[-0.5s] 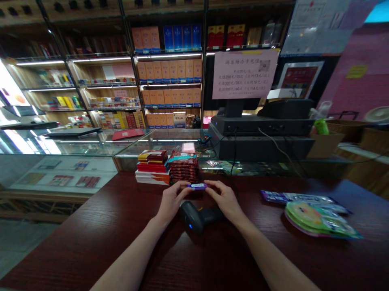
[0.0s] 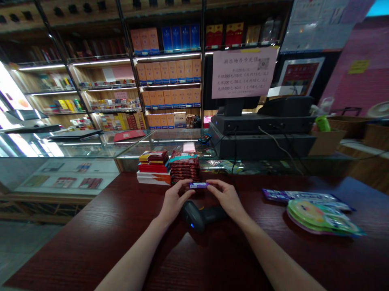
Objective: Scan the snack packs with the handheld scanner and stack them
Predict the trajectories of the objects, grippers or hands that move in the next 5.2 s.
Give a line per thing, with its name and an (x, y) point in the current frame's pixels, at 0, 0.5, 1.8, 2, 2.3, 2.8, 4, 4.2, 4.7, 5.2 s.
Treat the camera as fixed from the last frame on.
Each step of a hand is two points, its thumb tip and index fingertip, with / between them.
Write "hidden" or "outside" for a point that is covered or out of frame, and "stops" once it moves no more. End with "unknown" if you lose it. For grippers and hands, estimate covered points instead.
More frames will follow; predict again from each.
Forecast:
black handheld barcode scanner: (201, 216) (201, 216) (199, 216) (203, 206) (205, 204) (205, 204) (200, 222) stops
small purple snack pack: (199, 186) (198, 186) (178, 177) (177, 177) (177, 176) (176, 175) (191, 185) (188, 188) (186, 194) (184, 191)
left hand: (193, 190)/(192, 182) (191, 190)/(190, 180) (170, 181)/(168, 177) (170, 181)/(168, 177) (170, 180)/(168, 176) (169, 180)/(168, 177) (182, 186)/(181, 182) (181, 186)/(179, 185) (180, 190)/(177, 191) (179, 192)/(179, 188)
right hand: (208, 186)/(205, 182) (208, 186)/(205, 182) (213, 223)/(196, 201) (213, 217)/(201, 189) (213, 216)/(203, 186) (214, 216)/(204, 185) (205, 197)/(201, 181) (205, 197)/(200, 183) (202, 203)/(192, 189) (199, 199)/(191, 187)

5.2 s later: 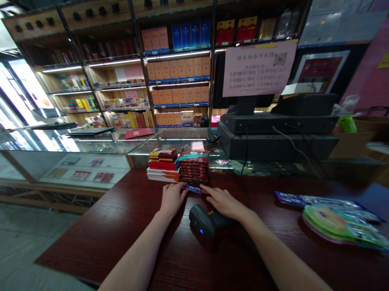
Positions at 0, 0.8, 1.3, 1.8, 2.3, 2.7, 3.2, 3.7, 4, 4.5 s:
small purple snack pack: (288, 197) (288, 197) (288, 197) (288, 197) (288, 197) (288, 197) (288, 197) (294, 198) (287, 194) (249, 178)
left hand: (187, 189)/(188, 186) (188, 188)/(187, 185) (188, 190)/(187, 188) (187, 186)/(186, 185) (206, 178)/(206, 178) (240, 178)/(239, 179) (280, 198)/(276, 192) (284, 199)/(279, 195) (273, 190)/(270, 187) (240, 178)/(239, 176)
right hand: (208, 198)/(199, 185) (208, 196)/(201, 182) (214, 194)/(206, 181) (234, 196)/(224, 181) (266, 192)/(254, 179) (290, 193)/(275, 182) (304, 193)/(289, 185) (305, 192)/(291, 185) (297, 189)/(284, 181) (261, 185)/(253, 174)

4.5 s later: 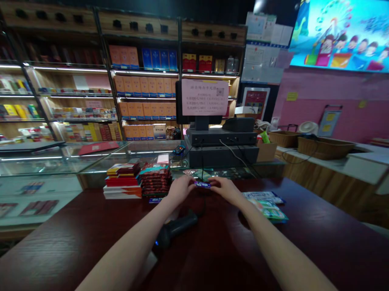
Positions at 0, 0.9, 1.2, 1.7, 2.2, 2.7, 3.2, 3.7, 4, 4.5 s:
black handheld barcode scanner: (173, 230) (173, 230) (173, 230) (173, 230) (164, 230) (164, 222) (168, 212) stops
small purple snack pack: (202, 184) (163, 194) (160, 196) (157, 193) (149, 191) (145, 189) (141, 188) stops
left hand: (195, 185)/(195, 183) (154, 195)/(157, 187) (153, 199)/(157, 188) (147, 195)/(151, 191) (138, 194)/(142, 189) (134, 193)/(137, 188) (131, 193)/(134, 188) stops
right hand: (211, 188)/(206, 180) (171, 198)/(170, 189) (169, 198)/(167, 191) (170, 200)/(168, 188) (180, 241)/(169, 219) (182, 227)/(168, 214) (181, 219)/(172, 208) stops

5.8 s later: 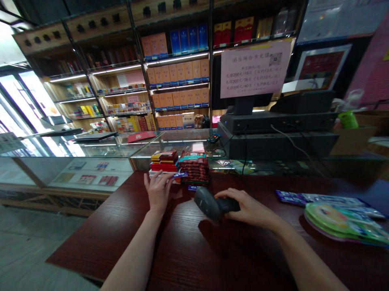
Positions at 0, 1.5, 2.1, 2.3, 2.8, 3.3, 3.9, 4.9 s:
black handheld barcode scanner: (213, 205) (210, 219) stops
small purple snack pack: (181, 175) (205, 185) (197, 181) (196, 186) (193, 189) stops
left hand: (173, 179)/(174, 174) (195, 187)/(197, 183) (187, 184)/(189, 179) (187, 186)/(191, 181) (184, 188)/(185, 185) (187, 193)/(187, 191) (189, 193)/(188, 186) (188, 192)/(188, 186)
right hand: (228, 214)/(215, 201) (215, 191)/(214, 179) (207, 185)/(206, 181) (206, 185)/(204, 185) (205, 188)/(200, 187) (207, 193)/(201, 192) (203, 189)/(200, 185) (206, 194)/(202, 187)

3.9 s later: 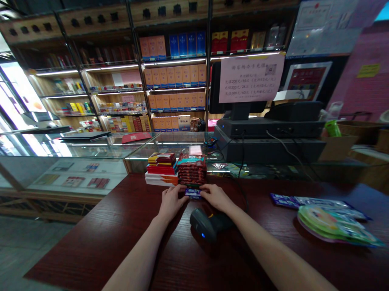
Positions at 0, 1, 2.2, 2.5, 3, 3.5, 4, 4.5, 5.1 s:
small purple snack pack: (283, 201) (283, 201) (283, 201) (283, 201) (283, 201) (283, 201) (283, 201) (282, 199) (264, 194)
left hand: (187, 196)/(186, 189) (186, 196)/(186, 189) (183, 193)/(184, 189) (181, 189)/(182, 186) (200, 185)/(202, 183) (234, 184)/(234, 183) (264, 194)/(266, 190) (271, 198)/(274, 195) (255, 194)/(258, 192)
right hand: (201, 192)/(198, 188) (204, 197)/(200, 191) (208, 193)/(203, 189) (222, 192)/(216, 189) (250, 190)/(244, 188) (283, 190)/(275, 189) (295, 191)/(285, 192) (290, 193)/(277, 191) (274, 193)/(260, 188)

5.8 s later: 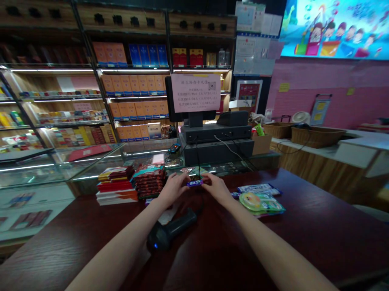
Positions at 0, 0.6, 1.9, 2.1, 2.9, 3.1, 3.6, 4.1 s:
black handheld barcode scanner: (168, 232) (168, 232) (168, 232) (168, 232) (168, 232) (168, 232) (158, 233) (158, 230)
small purple snack pack: (194, 184) (172, 190) (165, 195) (165, 196) (162, 196) (158, 193) (146, 191) (139, 191)
left hand: (188, 187)/(190, 182) (165, 194)/(166, 187) (157, 201)/(156, 190) (158, 201)/(158, 192) (155, 199)/(153, 191) (151, 197)/(149, 190) (139, 193)/(133, 186) (134, 194)/(134, 188)
right hand: (204, 185)/(199, 175) (181, 191)/(181, 183) (176, 197)/(175, 189) (177, 196)/(171, 190) (176, 201)/(168, 192) (173, 216)/(166, 204) (175, 239)/(158, 218) (174, 234)/(159, 215)

